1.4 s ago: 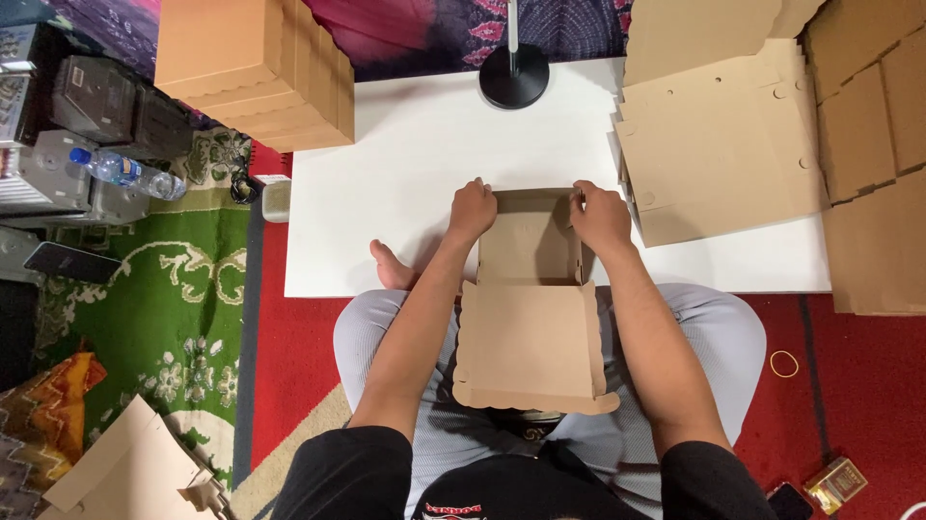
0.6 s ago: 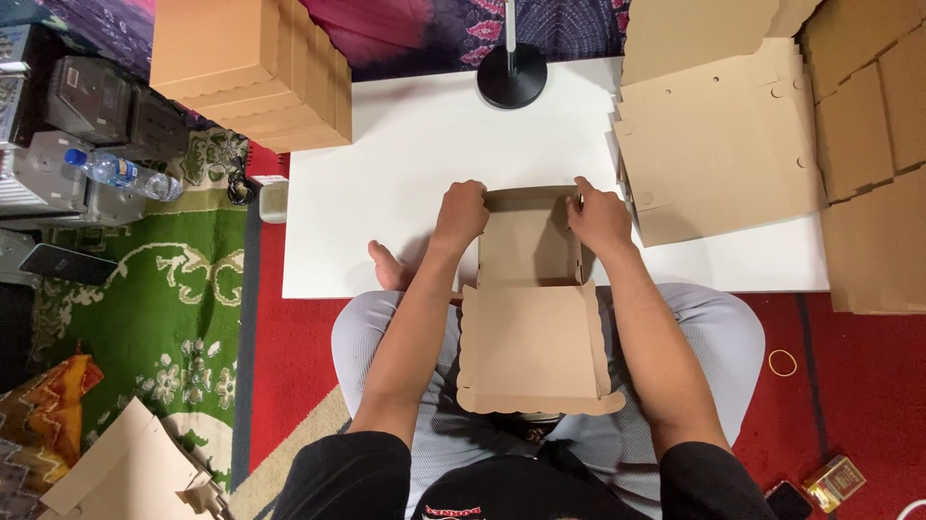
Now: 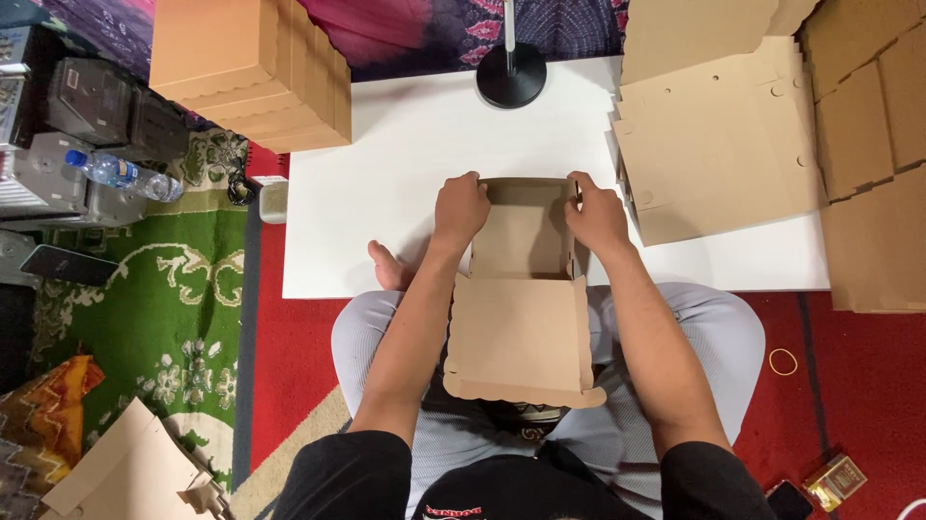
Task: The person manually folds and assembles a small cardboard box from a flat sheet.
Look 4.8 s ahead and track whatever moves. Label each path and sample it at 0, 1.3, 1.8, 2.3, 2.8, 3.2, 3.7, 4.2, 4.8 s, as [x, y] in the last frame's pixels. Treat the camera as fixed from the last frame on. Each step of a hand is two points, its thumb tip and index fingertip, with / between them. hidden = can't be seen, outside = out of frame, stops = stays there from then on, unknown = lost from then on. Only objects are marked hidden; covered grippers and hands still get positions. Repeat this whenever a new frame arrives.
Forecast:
brown cardboard box with scalloped lid: [521, 286] [521, 264] [525, 264] [526, 266] [524, 271] [521, 276] [522, 264] [520, 263] [522, 273]
left hand: [480, 192]/[477, 184] [557, 189]/[562, 196] [556, 190]/[555, 197] [556, 194]/[558, 194] [561, 201]/[558, 192] [553, 202]/[555, 195] [554, 196]/[556, 193] [540, 210]/[549, 202] [553, 208]/[561, 199]
right hand: [574, 206]/[572, 179] [557, 202]/[562, 167] [579, 190]/[585, 158] [571, 184]/[580, 163] [569, 190]/[578, 176] [564, 195]/[566, 184] [561, 195]/[564, 183] [560, 202]/[559, 186] [559, 200]/[565, 202]

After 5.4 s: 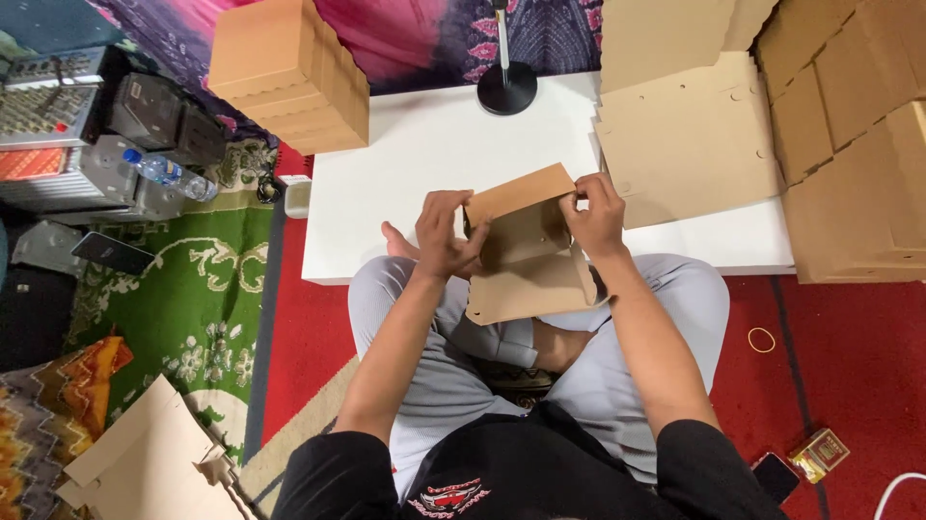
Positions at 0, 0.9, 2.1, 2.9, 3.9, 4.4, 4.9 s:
brown cardboard box with scalloped lid: [524, 248] [534, 260] [538, 217] [533, 259] [533, 287] stops
left hand: [490, 212]/[474, 189] [475, 218]/[472, 194] [501, 214]/[500, 209] [515, 253]/[512, 253] [528, 302]/[507, 243] [527, 319]/[514, 258] [520, 325]/[510, 260]
right hand: [576, 191]/[577, 194] [583, 227]/[599, 204] [510, 223]/[507, 221] [535, 255]/[525, 250] [529, 285]/[534, 276] [526, 301]/[535, 301] [521, 299]/[528, 295]

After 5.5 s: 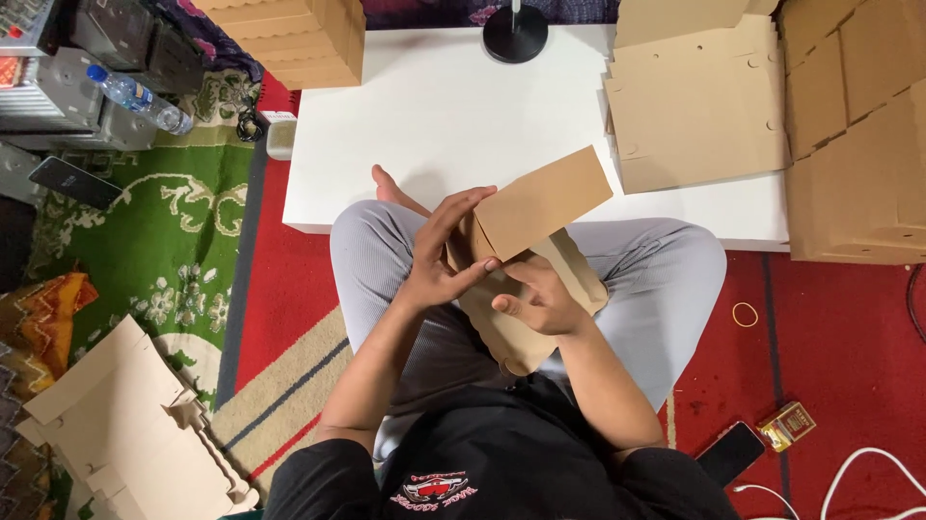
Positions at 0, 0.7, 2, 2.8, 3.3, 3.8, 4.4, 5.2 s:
brown cardboard box with scalloped lid: [530, 248] [524, 234] [513, 164] [509, 175] [515, 182] [522, 174] [523, 182] [525, 182]
left hand: [499, 261]/[481, 197] [509, 204]/[498, 136] [549, 239]/[562, 205] [578, 217]/[576, 222] [573, 208]/[606, 212] [583, 183]/[586, 194] [582, 196]/[590, 205] [579, 201]/[581, 206]
right hand: [505, 306]/[497, 283] [529, 254]/[537, 196] [570, 212]/[566, 182] [600, 198]/[583, 209] [594, 213]/[594, 211] [601, 201]/[599, 200] [598, 202]/[594, 205] [596, 202]/[588, 205]

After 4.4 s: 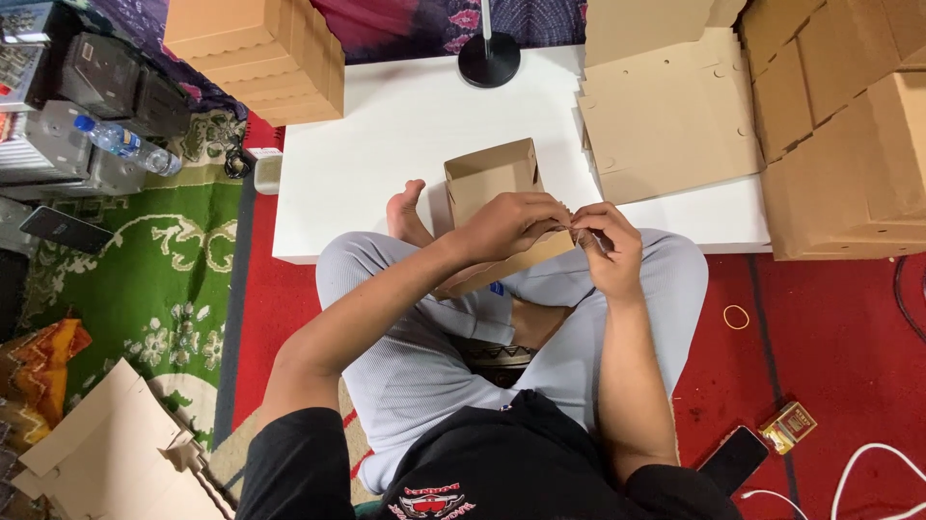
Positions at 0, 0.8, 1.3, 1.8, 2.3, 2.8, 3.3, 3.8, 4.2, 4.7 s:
left hand: [559, 220]/[567, 228] [555, 225]/[557, 230] [558, 222]/[561, 227] [553, 222]/[564, 223] [545, 239]/[562, 236] [549, 238]/[554, 243] [548, 240]/[553, 238] [545, 230]/[551, 241] [539, 232]/[549, 244] [542, 240]/[548, 249]
right hand: [576, 224]/[571, 227] [573, 224]/[566, 228] [576, 221]/[568, 226] [573, 219]/[574, 222] [565, 229]/[567, 231] [565, 235]/[563, 236] [564, 236]/[562, 236] [562, 236]/[561, 244] [555, 243]/[558, 244] [560, 245]/[585, 217]

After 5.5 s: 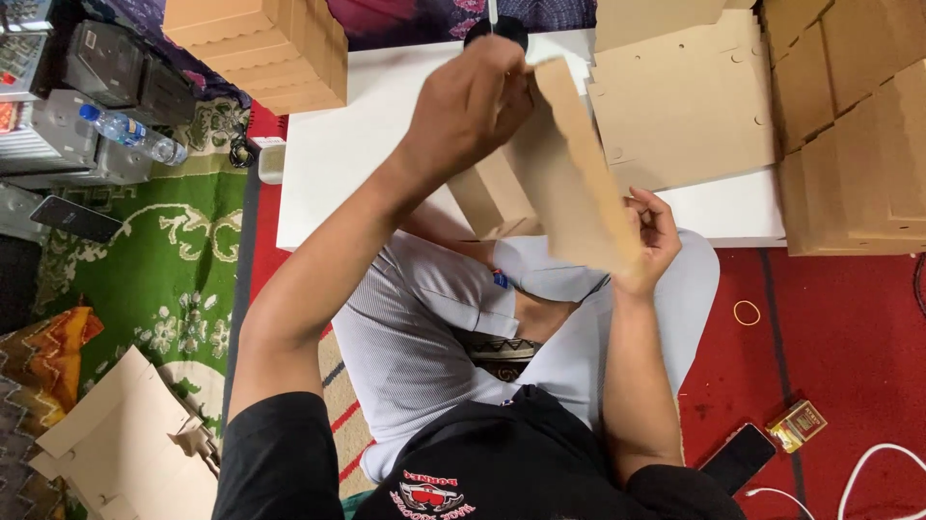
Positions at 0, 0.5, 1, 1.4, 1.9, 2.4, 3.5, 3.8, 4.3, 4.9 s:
brown cardboard box with scalloped lid: [543, 173] [522, 207] [497, 251] [509, 259] [507, 257] [501, 261] [497, 275] [494, 276] [490, 282] [489, 282]
left hand: [523, 71]/[524, 62] [428, 67]/[417, 33] [412, 158]/[412, 153] [432, 168]/[428, 164] [556, 190]/[532, 185] [579, 214]/[577, 209] [549, 260]/[560, 270] [545, 263]/[552, 275] [549, 280]/[555, 285] [566, 274]/[563, 273]
right hand: [628, 212]/[631, 194] [582, 233]/[606, 180] [557, 277]/[561, 202] [587, 236]/[607, 177] [578, 208]/[595, 179] [564, 240]/[581, 221] [567, 269]/[566, 264] [565, 271]/[566, 267] [568, 272]/[571, 272] [577, 272]/[572, 269]

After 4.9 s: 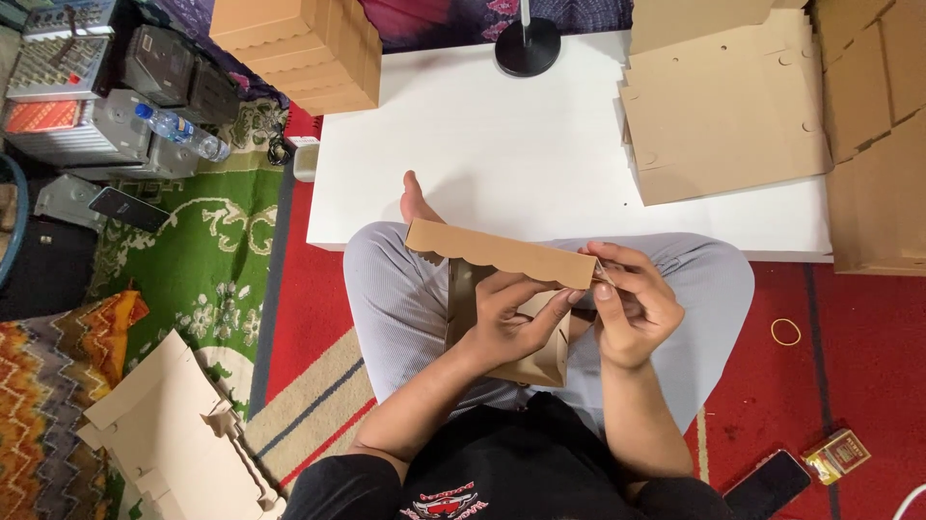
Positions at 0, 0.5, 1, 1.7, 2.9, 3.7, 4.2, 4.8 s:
brown cardboard box with scalloped lid: [503, 289] [503, 286] [501, 283] [500, 286] [489, 297] [494, 301] [498, 294] [511, 311]
left hand: [584, 286]/[581, 284] [578, 287]/[575, 285] [576, 283]/[580, 285] [573, 284]/[572, 278] [558, 306]/[561, 312] [553, 293]/[557, 276] [547, 333]/[553, 329] [451, 331]/[411, 326]
right hand: [597, 283]/[593, 280] [598, 285]/[592, 278] [591, 283]/[586, 280] [588, 286]/[588, 274] [572, 314]/[579, 297] [575, 292]/[579, 288] [585, 253]/[588, 272] [607, 247]/[630, 251]

